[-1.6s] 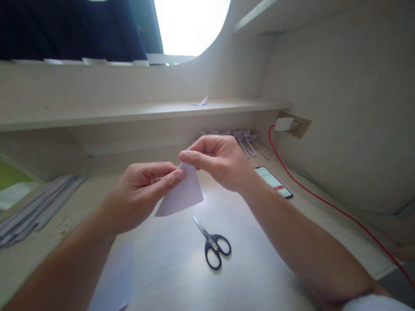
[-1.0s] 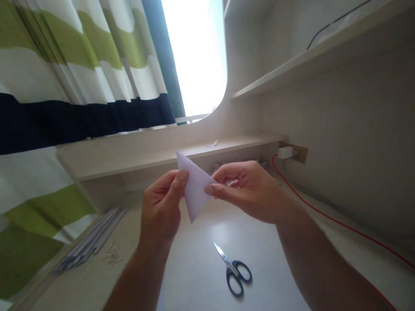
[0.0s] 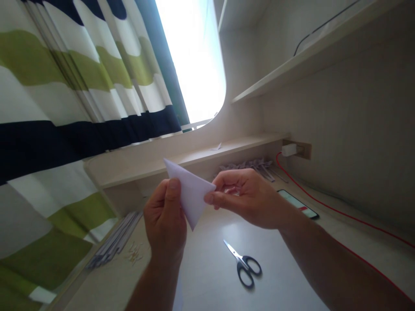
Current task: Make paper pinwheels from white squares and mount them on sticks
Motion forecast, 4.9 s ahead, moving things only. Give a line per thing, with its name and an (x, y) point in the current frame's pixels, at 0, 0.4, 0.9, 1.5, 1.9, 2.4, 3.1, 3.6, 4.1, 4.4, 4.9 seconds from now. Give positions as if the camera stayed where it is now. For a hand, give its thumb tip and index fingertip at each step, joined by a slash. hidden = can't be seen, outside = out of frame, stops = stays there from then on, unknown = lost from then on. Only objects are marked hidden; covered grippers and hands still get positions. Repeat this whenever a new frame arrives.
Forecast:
white paper square: (190, 193) (188, 193) (193, 190) (198, 180) (203, 173) (206, 170) (204, 201) (203, 192) (203, 180) (200, 179) (207, 186)
left hand: (176, 178)/(182, 200) (175, 177)/(179, 200) (185, 177)/(185, 198) (197, 180)/(192, 202) (199, 183)/(197, 206) (201, 187)/(194, 209) (191, 184)/(192, 191) (198, 185)/(195, 205) (205, 191)/(202, 203) (196, 182)/(194, 199) (202, 188)/(200, 205)
right hand: (203, 202)/(208, 202) (202, 200)/(206, 207) (202, 196)/(207, 202) (205, 182)/(209, 190) (211, 174)/(214, 184) (213, 171)/(217, 182) (207, 196)/(213, 204) (207, 191)/(211, 196) (209, 181)/(212, 187) (209, 191)/(204, 169) (209, 190)/(208, 182)

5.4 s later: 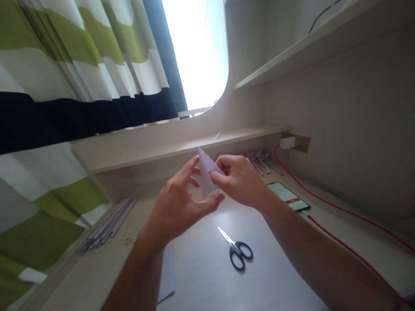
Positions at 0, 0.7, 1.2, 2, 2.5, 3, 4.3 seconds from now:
white paper square: (207, 174) (200, 172) (203, 182) (203, 172) (207, 167) (209, 165) (216, 168)
left hand: (221, 193)/(203, 157) (194, 173)/(196, 175) (183, 178)/(191, 173) (191, 172)/(193, 163) (207, 180)/(206, 187) (204, 177)/(205, 187) (211, 176)/(209, 180)
right hand: (212, 173)/(217, 180) (208, 170)/(212, 171) (215, 172)/(203, 170) (209, 172)/(209, 176) (209, 166)/(210, 170) (208, 158)/(211, 174) (218, 147)/(217, 160)

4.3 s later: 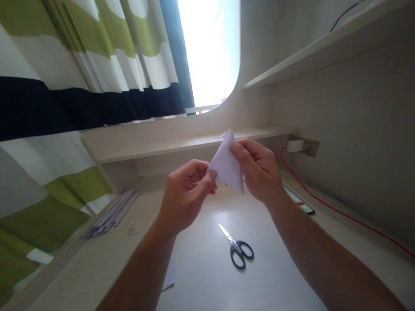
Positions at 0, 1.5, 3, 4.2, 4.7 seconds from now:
white paper square: (226, 165) (224, 168) (196, 155) (216, 174) (221, 182)
left hand: (221, 173)/(218, 176) (211, 172)/(211, 175) (185, 162)/(185, 168) (204, 173)/(202, 184) (207, 180)/(210, 165)
right hand: (231, 144)/(227, 157) (233, 147)/(232, 153) (209, 182)/(214, 191) (216, 162)/(217, 174) (210, 167)/(214, 179)

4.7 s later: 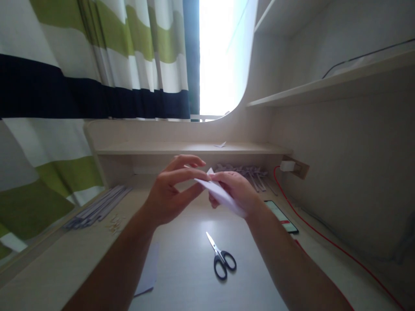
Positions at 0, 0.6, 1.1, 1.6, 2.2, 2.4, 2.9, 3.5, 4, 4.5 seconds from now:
white paper square: (217, 190) (201, 176) (204, 162) (207, 169) (206, 178) (208, 178) (209, 173) (216, 175) (209, 173) (199, 173)
left hand: (204, 186)/(210, 173) (199, 173)/(200, 177) (201, 175)/(198, 170) (197, 181)/(198, 177) (199, 179)/(202, 178) (201, 180)/(207, 176) (200, 178)/(194, 155) (207, 178)/(209, 176) (200, 172)/(201, 170) (197, 169)/(196, 164)
right hand: (209, 174)/(210, 186) (213, 172)/(216, 179) (221, 167)/(224, 158) (221, 178)/(219, 175) (211, 179)/(210, 178) (212, 180)/(207, 179) (212, 177)/(217, 159) (213, 174)/(214, 176) (219, 167)/(215, 177) (223, 165)/(219, 162)

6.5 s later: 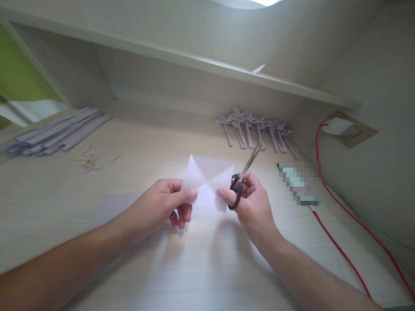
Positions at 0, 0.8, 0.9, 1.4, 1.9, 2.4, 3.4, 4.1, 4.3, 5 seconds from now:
white paper square: (207, 183) (187, 159) (185, 158) (190, 167) (190, 166) (190, 166) (188, 167) (193, 174) stops
black-handled scissors: (242, 176) (224, 203) (221, 207) (217, 218) (217, 215) (216, 216) (217, 216) (216, 214) stops
left hand: (203, 191)/(193, 206) (176, 165)/(165, 191) (175, 165)/(161, 191) (182, 172)/(165, 198) (181, 173)/(164, 199) (180, 173)/(164, 199) (182, 173)/(167, 197) (187, 182)/(170, 205) stops
right hand: (216, 190)/(236, 185) (223, 227)/(225, 230) (221, 235)/(223, 235) (214, 244)/(219, 242) (212, 237)/(218, 240) (212, 236)/(218, 240) (209, 240)/(228, 242) (208, 240)/(224, 239) (210, 237)/(224, 239) (210, 233)/(227, 238)

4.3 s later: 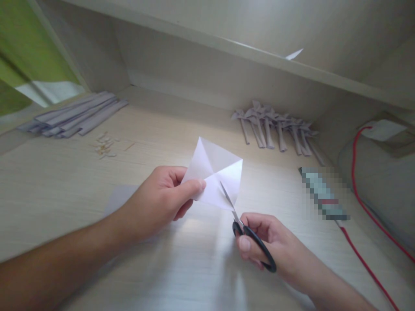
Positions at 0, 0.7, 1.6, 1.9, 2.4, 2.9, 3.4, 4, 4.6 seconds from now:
white paper square: (213, 173) (213, 173) (209, 166) (204, 165) (235, 208) (212, 168) stops
black-handled scissors: (238, 221) (237, 220) (237, 226) (264, 202) (274, 194) (255, 202) (239, 228) stops
left hand: (207, 184)/(187, 206) (207, 183)/(187, 205) (200, 173)/(187, 192) (191, 171)/(182, 185) (227, 205)/(215, 218) (204, 177)/(188, 200) (198, 171)/(181, 197) (202, 174)/(184, 198) (201, 173)/(184, 196)
right hand: (232, 250)/(243, 250) (231, 244)/(246, 248) (231, 266)/(247, 255) (245, 233)/(251, 224) (244, 212)/(248, 208) (239, 222)/(239, 225) (232, 261)/(237, 257) (232, 262)/(245, 258) (229, 259)/(250, 258)

